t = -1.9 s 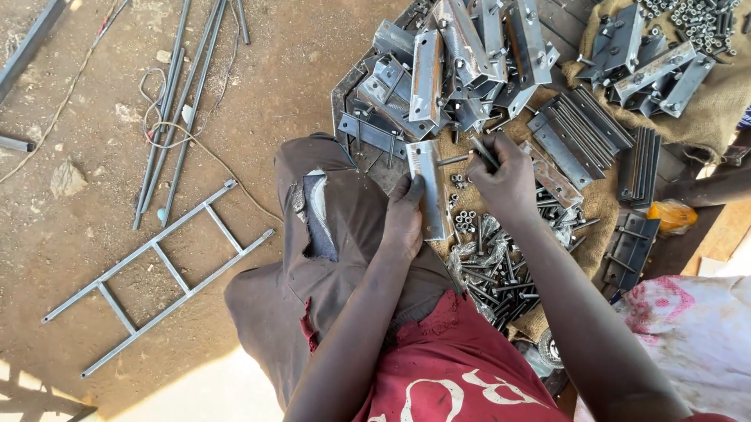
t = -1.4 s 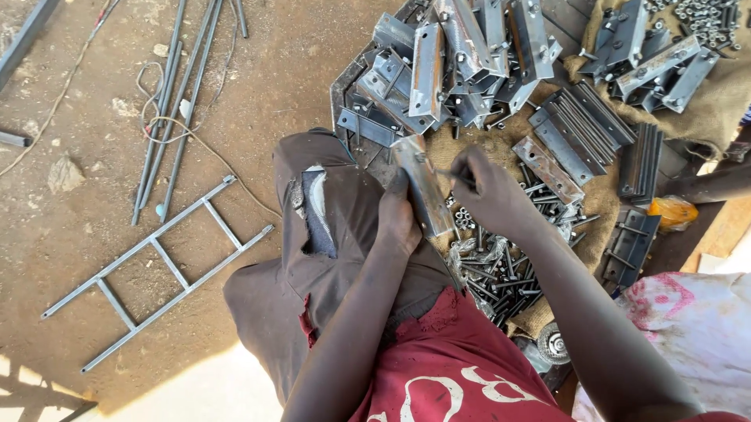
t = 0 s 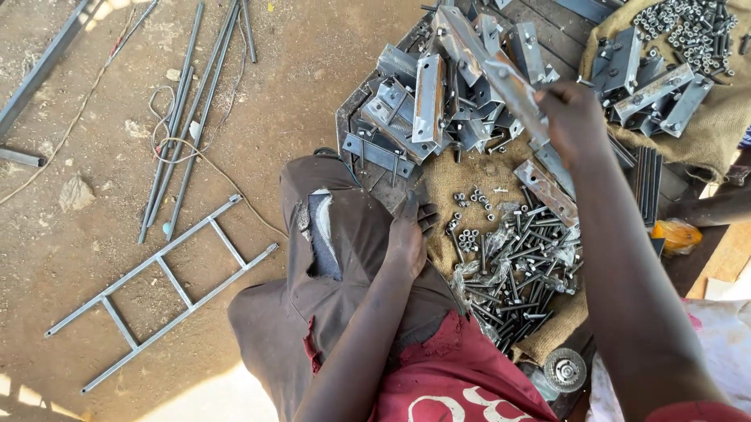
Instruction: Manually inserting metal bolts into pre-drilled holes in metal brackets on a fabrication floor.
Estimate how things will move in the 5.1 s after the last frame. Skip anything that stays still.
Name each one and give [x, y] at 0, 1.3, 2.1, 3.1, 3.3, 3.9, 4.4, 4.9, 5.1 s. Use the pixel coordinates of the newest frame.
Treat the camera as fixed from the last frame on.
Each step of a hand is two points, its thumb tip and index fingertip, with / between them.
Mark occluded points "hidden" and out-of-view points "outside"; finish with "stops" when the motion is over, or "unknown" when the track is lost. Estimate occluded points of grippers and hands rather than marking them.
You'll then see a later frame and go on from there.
steel angle bracket: [516, 100] [530, 76] stops
rusty mottled angle bracket: [547, 193] [553, 184] [434, 208] [443, 210] [443, 213] [435, 203] [432, 194] [441, 207] [439, 206]
steel bolt: hidden hidden hidden [450, 188] [450, 186] [420, 184] stops
steel bolt: hidden hidden hidden hidden hidden [471, 221] [453, 223] [449, 229] [447, 228]
left hand: [408, 191]/[427, 199] [420, 190]/[440, 198] [437, 202]/[426, 191] [447, 201]/[444, 210] [445, 203]/[443, 212] [437, 199]/[434, 209] [438, 200]/[438, 211] [436, 194]/[432, 208] [435, 193]/[431, 207]
right hand: [539, 97]/[530, 94] [542, 194]/[560, 176] [540, 220]/[541, 205] [456, 188]/[462, 186] [451, 186]/[460, 183] [473, 222]/[470, 218] [461, 227]/[455, 209] [530, 198]/[539, 199] [520, 206]/[529, 202]

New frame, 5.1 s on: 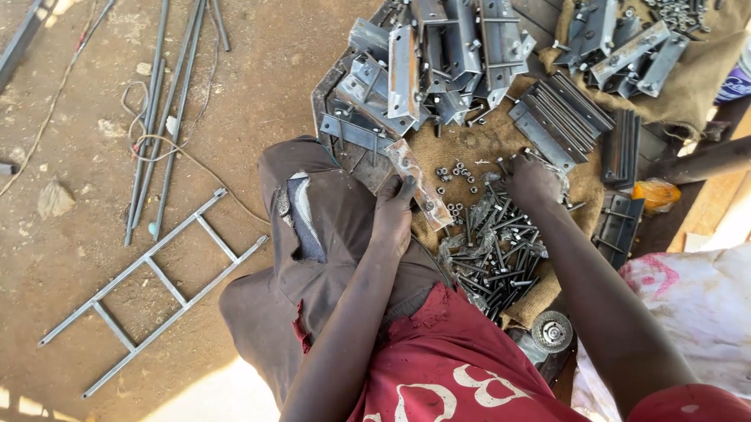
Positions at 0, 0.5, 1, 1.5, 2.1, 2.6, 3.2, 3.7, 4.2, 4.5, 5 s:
rusty mottled angle bracket: [418, 184] [418, 179] [509, 32] [500, 41] stops
rust-streaked angle bracket: hidden hidden hidden [550, 134] [544, 128] [524, 149] [494, 137] [431, 191] [420, 188] [412, 189] [417, 194]
steel bolt: hidden hidden hidden hidden hidden hidden hidden hidden [481, 161] [444, 165] [438, 161]
left hand: [415, 172]/[412, 186] [413, 174]/[418, 184] [415, 180]/[422, 180] [417, 180]/[425, 180] [416, 181]/[425, 183] [417, 179]/[423, 183] [423, 178]/[431, 175] [427, 178]/[427, 179] [402, 174]/[408, 179] [395, 173]/[402, 180] [398, 172]/[404, 184]
right hand: [506, 180]/[515, 176] [421, 200]/[436, 175] [494, 87]/[524, 49] [554, 73]/[559, 66] [562, 152]/[570, 135] [522, 163]/[535, 158] [491, 156]/[502, 135] [488, 178]/[498, 167] [486, 170]/[492, 162] [453, 167]/[447, 163] [441, 165]/[436, 156]

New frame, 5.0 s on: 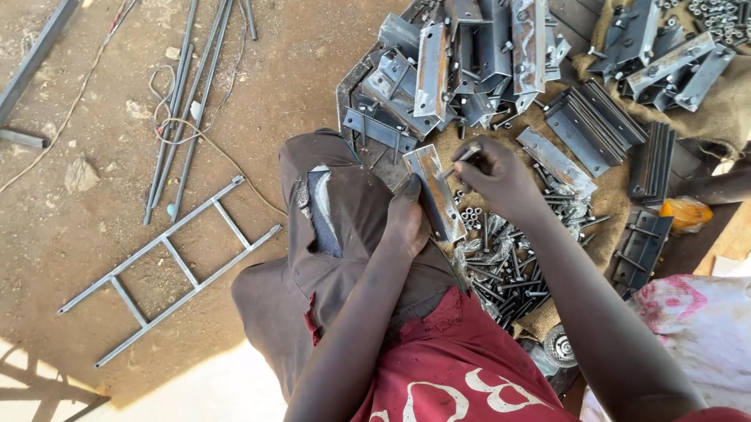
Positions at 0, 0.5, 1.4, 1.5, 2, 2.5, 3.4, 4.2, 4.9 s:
rust-streaked angle bracket: [435, 195] [440, 196] [434, 188] [434, 189] [432, 190] [433, 192] [422, 194] [485, 89] [481, 91]
steel bolt: [459, 163] [451, 169] [425, 166] [424, 166] [422, 168] [423, 168] [419, 168] hidden hidden
steel bolt: hidden hidden hidden hidden hidden [480, 175] [451, 207] hidden hidden
left hand: [417, 172]/[423, 184] [423, 171]/[429, 185] [407, 159]/[418, 179] [408, 158]/[418, 179] [407, 157]/[417, 179] [408, 158]/[416, 182] [404, 158]/[409, 184] [404, 167]/[426, 174] [403, 169]/[426, 174]
right hand: [462, 167]/[457, 158] [448, 175]/[446, 164] [480, 230]/[489, 222] [480, 227]/[484, 219] [475, 187]/[485, 209] [473, 183]/[474, 173] [438, 219]/[445, 200] [494, 134]/[512, 102] [547, 144]/[554, 139]

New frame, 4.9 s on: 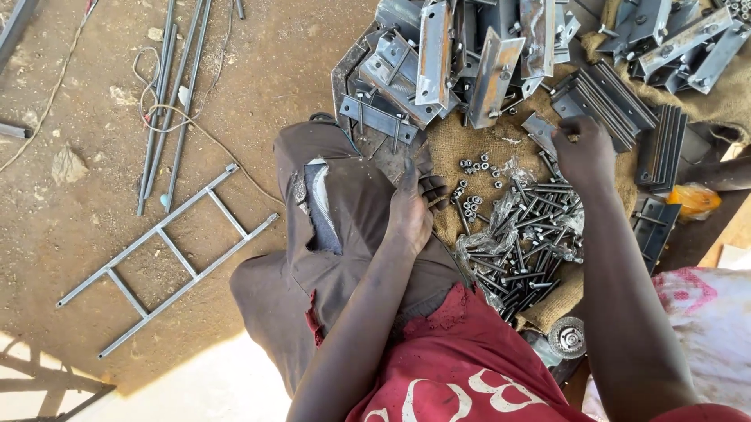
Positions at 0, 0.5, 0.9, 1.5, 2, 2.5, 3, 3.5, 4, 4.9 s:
steel angle bracket: [544, 137] [557, 146] [556, 144] [560, 140] [447, 178] [451, 181] [446, 181] [445, 185] [445, 196] [413, 193]
steel bolt: hidden hidden hidden hidden hidden hidden hidden [545, 155] [442, 159] hidden
left hand: [404, 163]/[429, 167] [402, 161]/[427, 169] [403, 159]/[427, 168] [429, 164]/[441, 169] [432, 165]/[425, 157] [431, 162]/[419, 156] [427, 158]/[410, 157] [417, 162]/[420, 162] [442, 172]/[427, 160] [420, 162]/[423, 163]
right hand: [554, 133]/[562, 127] [557, 162]/[572, 141] [549, 162]/[576, 143] [518, 160]/[544, 137] [499, 176]/[504, 174] [541, 167]/[546, 159] [558, 184]/[557, 175] [537, 160]/[545, 158] [445, 156]/[455, 156] [450, 169]/[441, 157]

